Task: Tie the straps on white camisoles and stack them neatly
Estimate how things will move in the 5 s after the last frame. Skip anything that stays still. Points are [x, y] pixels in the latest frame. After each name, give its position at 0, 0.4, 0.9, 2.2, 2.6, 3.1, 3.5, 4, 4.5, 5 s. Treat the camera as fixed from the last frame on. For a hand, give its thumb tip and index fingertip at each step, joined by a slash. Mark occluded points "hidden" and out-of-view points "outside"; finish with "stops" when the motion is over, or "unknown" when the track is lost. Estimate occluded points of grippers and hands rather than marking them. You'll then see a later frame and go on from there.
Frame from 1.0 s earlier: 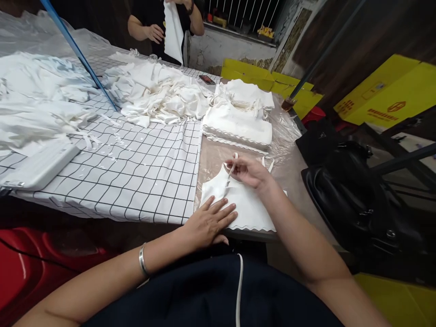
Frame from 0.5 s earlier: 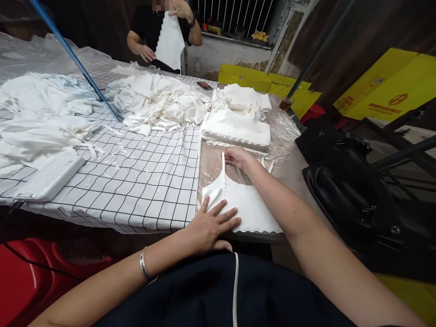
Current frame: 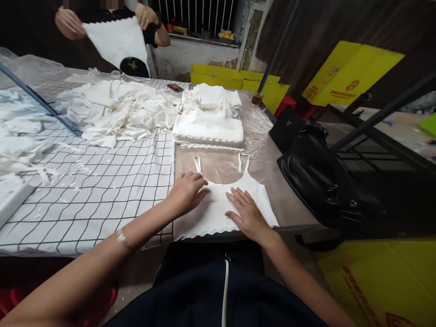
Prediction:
white camisole: [219, 208] [221, 208] [229, 214] [229, 212] [231, 208] [230, 208] [230, 212] [227, 213] stops
left hand: [210, 192]/[208, 188] [242, 165]/[238, 163] [263, 195]/[256, 189] [249, 175]/[249, 173] [258, 171]/[259, 173] [249, 164]/[249, 166] [239, 195]/[234, 192] [240, 199]/[237, 198] stops
right hand: [226, 214]/[223, 197] [231, 212]/[227, 202] [266, 184]/[253, 187] [256, 189]/[257, 190] [264, 193]/[265, 193] [264, 202]/[263, 202] [257, 181]/[260, 180] [245, 190]/[246, 189] [245, 194]/[249, 196] [246, 194]/[249, 196]

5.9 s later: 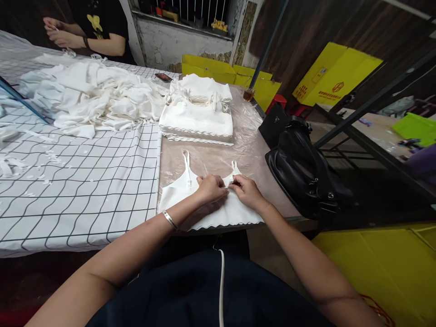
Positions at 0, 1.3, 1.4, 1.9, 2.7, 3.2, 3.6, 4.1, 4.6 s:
white camisole: [213, 207] [207, 199] [206, 198] [211, 203] [211, 149] [201, 102] [199, 114] [201, 122] [199, 123]
left hand: [227, 191]/[223, 194] [238, 239]/[243, 212] [237, 243]/[244, 216] [171, 203]/[165, 203] [156, 118]/[147, 112] [170, 96]/[165, 91] [167, 118]/[164, 113] [183, 114]/[179, 109] [182, 117]/[178, 111]
right hand: [230, 185]/[234, 188] [239, 157]/[240, 152] [238, 153]/[238, 148] [249, 181]/[263, 186] [263, 123]/[271, 125] [236, 97]/[236, 100] [231, 127]/[234, 127] [217, 120]/[219, 116] [220, 118]/[223, 115]

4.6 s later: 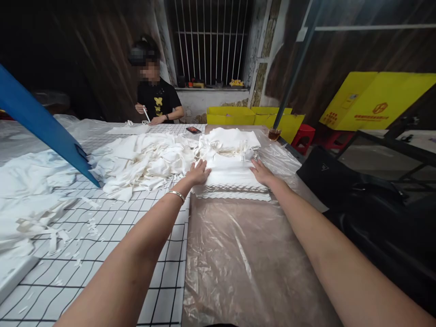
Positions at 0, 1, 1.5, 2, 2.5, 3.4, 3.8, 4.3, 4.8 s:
white camisole: hidden [126, 161] [222, 288] [256, 290] [260, 281] [269, 321] [261, 249] [253, 248] [243, 266]
left hand: [211, 169]/[207, 162] [102, 117]/[108, 122] [215, 230]/[222, 219] [229, 286]/[227, 274] outside [280, 296]/[265, 278] [208, 214]/[218, 208] [189, 218]/[200, 209] [205, 246]/[201, 236]
right hand: [250, 166]/[252, 161] [298, 260]/[304, 236] [249, 312]/[239, 282] [299, 279]/[298, 275] [315, 273]/[314, 272] [278, 262]/[275, 225] [297, 245]/[301, 238] [320, 224]/[317, 215] [283, 250]/[284, 239]

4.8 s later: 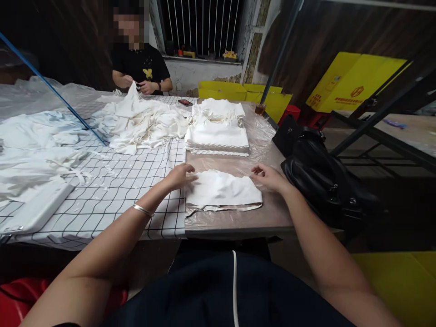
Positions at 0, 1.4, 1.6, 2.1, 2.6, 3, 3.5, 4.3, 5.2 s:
white camisole: [223, 190] [183, 97] [201, 136] [233, 190] [229, 191] [227, 194] [224, 195] [222, 194] [226, 200]
left hand: [197, 179]/[194, 175] [155, 22]/[148, 33] [221, 75]/[223, 81] [218, 216]/[219, 212] [189, 203]/[191, 205] [187, 215]/[187, 218] [228, 240]/[228, 211] [227, 243]/[228, 214] [205, 183]/[214, 184]
right hand: [249, 178]/[252, 174] [227, 123]/[235, 126] [195, 177]/[193, 179] [269, 207]/[272, 209] [264, 212]/[268, 200] [277, 211]/[276, 214] [194, 172]/[189, 169] [203, 121]/[207, 122] [212, 190]/[216, 194]

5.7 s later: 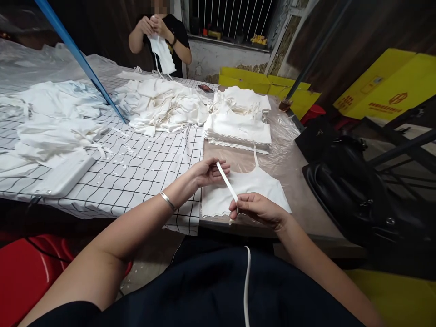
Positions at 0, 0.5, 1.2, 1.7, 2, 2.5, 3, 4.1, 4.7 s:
white camisole: [245, 189] [236, 186] [232, 185] [234, 195] [232, 194] [233, 197] [233, 197] [231, 193] [234, 194]
left hand: [219, 160]/[225, 160] [232, 158]/[238, 160] [232, 209]/[227, 209] [220, 185]/[215, 182] [221, 185]/[219, 186] [220, 184]/[219, 187] [219, 184]/[218, 188] [209, 197]/[203, 187] [191, 207]/[196, 208]
right hand: [235, 203]/[230, 210] [234, 190]/[232, 194] [231, 155]/[236, 154] [228, 154]/[233, 151] [226, 162]/[234, 159] [217, 178]/[225, 173] [217, 181]/[227, 175] [216, 150]/[225, 154] [275, 203]/[279, 209]

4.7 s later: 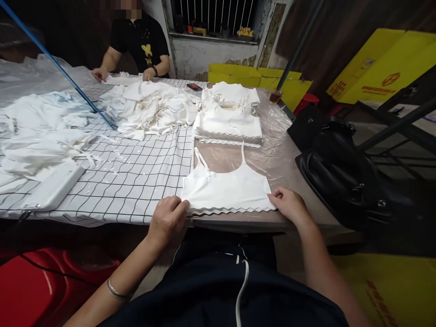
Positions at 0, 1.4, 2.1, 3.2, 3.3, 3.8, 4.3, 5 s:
white camisole: [227, 191] [227, 194] [226, 194] [235, 197] [236, 194] [235, 196] [231, 196] [230, 199]
left hand: [184, 207]/[189, 208] [253, 140]/[255, 142] [261, 111]/[258, 111] [268, 169]/[268, 172] [270, 164]/[267, 167] [250, 168]/[253, 162] [246, 188]/[242, 183] [250, 186]/[245, 188]
right hand: [269, 196]/[273, 201] [238, 216]/[240, 193] [239, 215]/[239, 193] [270, 183]/[265, 194] [275, 194]/[270, 203] [276, 194]/[267, 199] [272, 153]/[273, 151] [253, 180]/[254, 182]

